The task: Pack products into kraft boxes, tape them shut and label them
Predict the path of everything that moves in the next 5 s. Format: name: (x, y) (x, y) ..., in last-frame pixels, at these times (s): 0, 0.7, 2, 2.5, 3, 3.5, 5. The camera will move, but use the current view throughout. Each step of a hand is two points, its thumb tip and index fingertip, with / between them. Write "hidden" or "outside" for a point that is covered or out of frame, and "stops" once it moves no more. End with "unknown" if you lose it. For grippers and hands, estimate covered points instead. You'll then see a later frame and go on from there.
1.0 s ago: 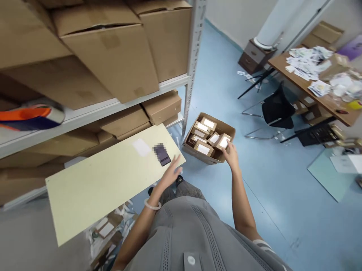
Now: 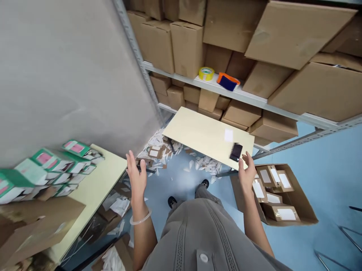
green and white product box: (10, 186) (10, 186) outside outside (55, 178) (145, 178) (216, 129)
left hand: (144, 160)/(130, 151) outside (3, 186)/outside (8, 187)/outside (59, 196)/(42, 187) (125, 163)/(130, 157) (183, 105)/(184, 107)
right hand: (241, 160)/(246, 152) (115, 195)/(117, 179) (6, 175)/(16, 181) outside/(8, 180) (40, 188)/(67, 166) (136, 176)/(145, 160) (216, 123)/(213, 121)

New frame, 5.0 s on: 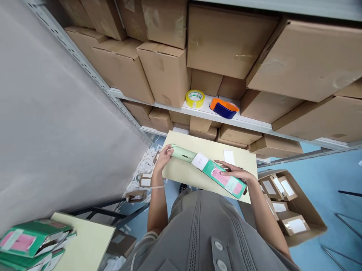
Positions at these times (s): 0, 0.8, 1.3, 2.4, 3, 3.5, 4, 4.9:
green and white product box: (223, 178) (177, 141) (176, 141) (184, 151) stops
mint green bottle: (183, 154) hidden hidden (260, 97) (256, 94) (262, 91) (262, 106) (246, 114)
right hand: (222, 173)/(216, 161) (173, 145)/(172, 135) (179, 133)/(177, 131) (259, 121)/(242, 119) (251, 116)/(228, 119) (326, 89)/(316, 68) (319, 89)/(288, 93) (266, 115)/(246, 115)

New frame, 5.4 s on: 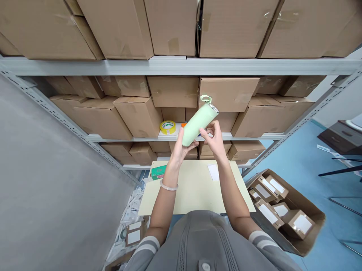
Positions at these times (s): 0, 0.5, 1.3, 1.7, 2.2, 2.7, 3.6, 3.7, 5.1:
green and white product box: (159, 172) (159, 172) (156, 172) (161, 171) (166, 171) (171, 170) (179, 174) (177, 176) (178, 185)
mint green bottle: (199, 124) (197, 136) (203, 170) (214, 180) (220, 183) (217, 179) (204, 172) (197, 172) (182, 182)
left hand: (182, 128)/(193, 131) (185, 140)/(200, 149) (169, 163)/(173, 166) (150, 173)/(149, 173) (159, 169)/(156, 169) (169, 171)/(172, 171) (179, 177)/(182, 177) (177, 178)/(182, 180) (176, 188)/(180, 190)
right hand: (200, 131)/(207, 127) (205, 130)/(211, 123) (212, 163)/(215, 163) (223, 178)/(226, 181) (230, 181)/(232, 185) (227, 176)/(229, 180) (214, 168)/(217, 170) (206, 165)/(210, 168) (183, 185)/(183, 179)

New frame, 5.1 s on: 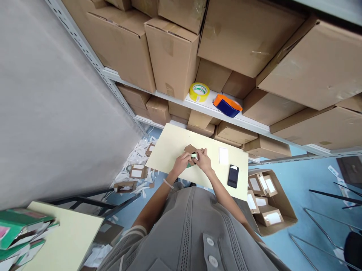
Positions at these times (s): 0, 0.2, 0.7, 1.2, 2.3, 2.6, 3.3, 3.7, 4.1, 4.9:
green and white product box: (191, 159) (192, 159) (194, 159) (192, 159) (190, 158) (191, 158) (195, 159) (194, 160) (192, 158) (176, 136)
left hand: (187, 160)/(190, 163) (187, 160)/(190, 163) (189, 160)/(192, 163) (188, 160)/(190, 164) (192, 160)/(183, 149) (191, 160)/(187, 151) (193, 165)/(197, 159) (193, 167)/(196, 160) (190, 165)/(195, 159) (175, 141)/(179, 137)
right hand: (194, 160)/(195, 154) (196, 161)/(195, 154) (196, 160)/(198, 157) (195, 156)/(196, 157) (198, 160)/(196, 154) (195, 165)/(194, 156) (202, 159)/(200, 159) (200, 160)/(199, 160) (196, 159)/(194, 157) (180, 136)/(179, 135)

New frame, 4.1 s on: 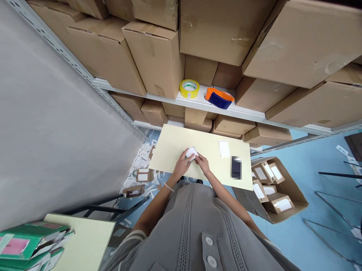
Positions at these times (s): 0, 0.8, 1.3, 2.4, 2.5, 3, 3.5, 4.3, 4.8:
green and white product box: (191, 155) (175, 136) (171, 131) stops
left hand: (191, 161)/(195, 155) (173, 141)/(177, 135) (169, 136)/(172, 129) outside outside unknown
right hand: (196, 155)/(194, 153) (177, 135)/(177, 134) unknown

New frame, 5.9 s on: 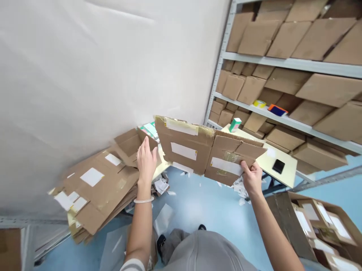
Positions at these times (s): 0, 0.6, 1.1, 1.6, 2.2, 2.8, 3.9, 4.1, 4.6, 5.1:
used cardboard carton with white labels: (206, 151) (254, 157) (258, 135) (259, 131) (261, 132) (260, 132) (261, 126) (260, 126) (259, 127) (257, 130)
left hand: (156, 148)/(148, 136) (224, 134)/(223, 127) (234, 123)/(234, 122) (239, 120)/(239, 118) (246, 122)/(247, 121) (247, 123)/(248, 124) stops
right hand: (242, 162)/(241, 159) (290, 173)/(290, 172) (283, 146)/(283, 152) (283, 141)/(284, 148) (280, 142)/(278, 144) (267, 143)/(270, 140) (269, 132)/(269, 131) (269, 131)/(267, 131) (272, 130)/(269, 130) (272, 133)/(269, 136)

